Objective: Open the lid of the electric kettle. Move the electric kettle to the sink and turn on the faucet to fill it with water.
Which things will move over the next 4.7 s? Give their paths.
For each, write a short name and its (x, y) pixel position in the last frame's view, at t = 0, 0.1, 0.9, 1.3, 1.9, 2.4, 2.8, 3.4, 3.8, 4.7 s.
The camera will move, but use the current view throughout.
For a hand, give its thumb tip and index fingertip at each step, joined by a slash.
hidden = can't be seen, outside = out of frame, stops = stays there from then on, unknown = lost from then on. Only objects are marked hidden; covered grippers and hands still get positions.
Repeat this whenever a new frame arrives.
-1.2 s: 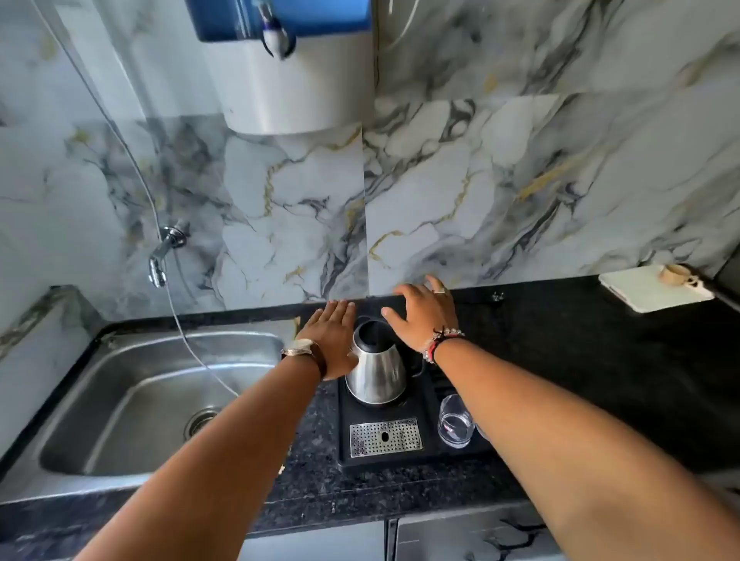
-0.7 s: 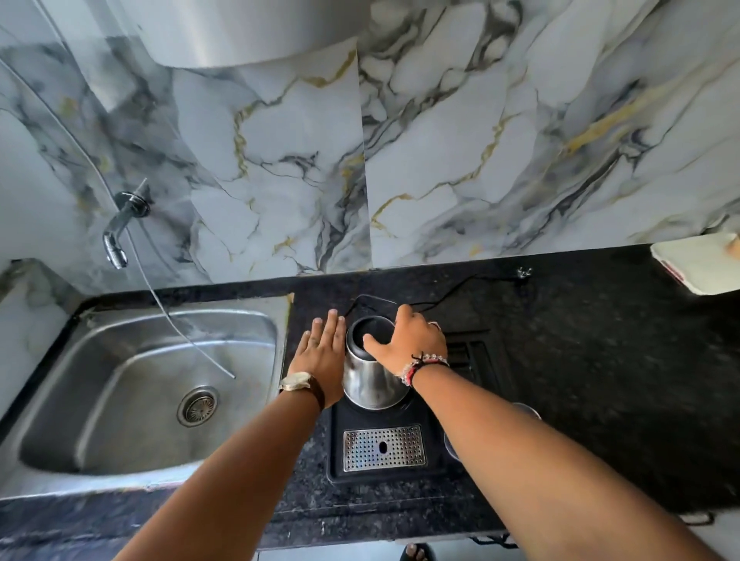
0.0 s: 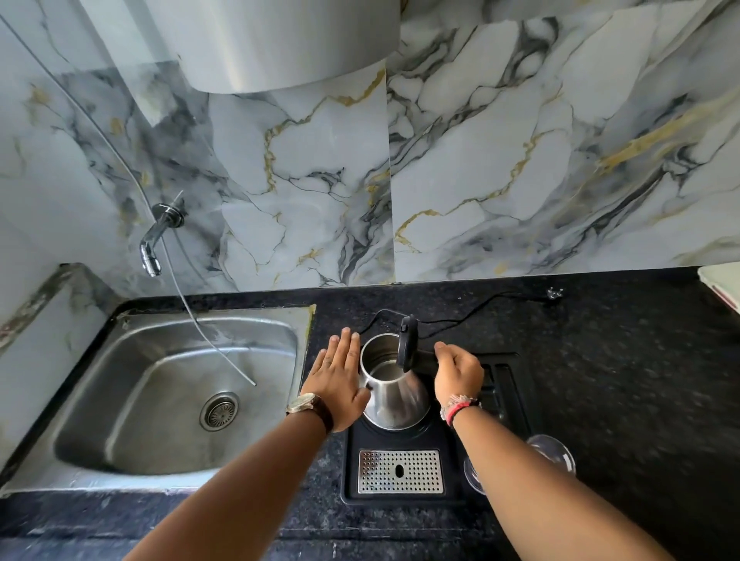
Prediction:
stainless steel electric kettle: (394, 386) (390, 382) (187, 353) (166, 326) (168, 318) stops
black hinged kettle lid: (407, 342) (407, 342) (209, 312) (188, 293) (191, 287) (189, 291) (187, 291) (186, 294) (187, 294) (196, 292)
left hand: (368, 384)/(355, 334) (367, 380)/(350, 328) (179, 353)/(175, 312) (149, 257)/(143, 263) (142, 268)/(155, 274) (163, 323)/(172, 286) (160, 323)/(167, 285) (161, 328)/(162, 284) (161, 329)/(162, 284) (157, 260)/(151, 265)
right hand: (440, 343)/(441, 371) (436, 336)/(435, 362) (240, 314)/(238, 330) (210, 295)/(213, 312) (212, 291)/(210, 306) (214, 297)/(217, 310) stops

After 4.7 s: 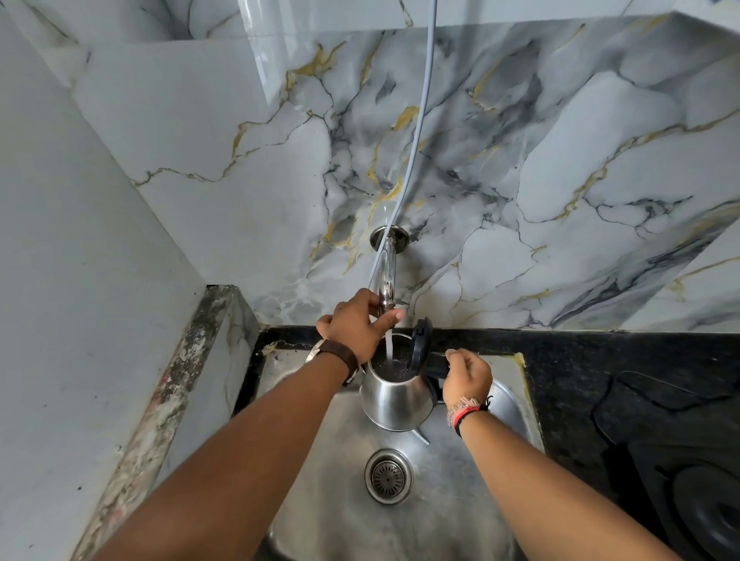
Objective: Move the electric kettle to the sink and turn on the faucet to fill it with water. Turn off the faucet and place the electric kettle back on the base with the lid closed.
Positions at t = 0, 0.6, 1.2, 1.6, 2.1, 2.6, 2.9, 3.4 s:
stainless steel electric kettle: (397, 387) (418, 407) (647, 504) outside outside outside outside outside
black hinged kettle lid: (421, 345) (440, 360) (688, 442) outside outside outside outside outside
left hand: (401, 308)/(380, 310) (417, 406)/(384, 342) (660, 510)/(595, 403) outside outside outside outside outside
right hand: (450, 353)/(448, 374) (473, 375)/(464, 388) (721, 461)/(735, 502) outside outside outside outside outside

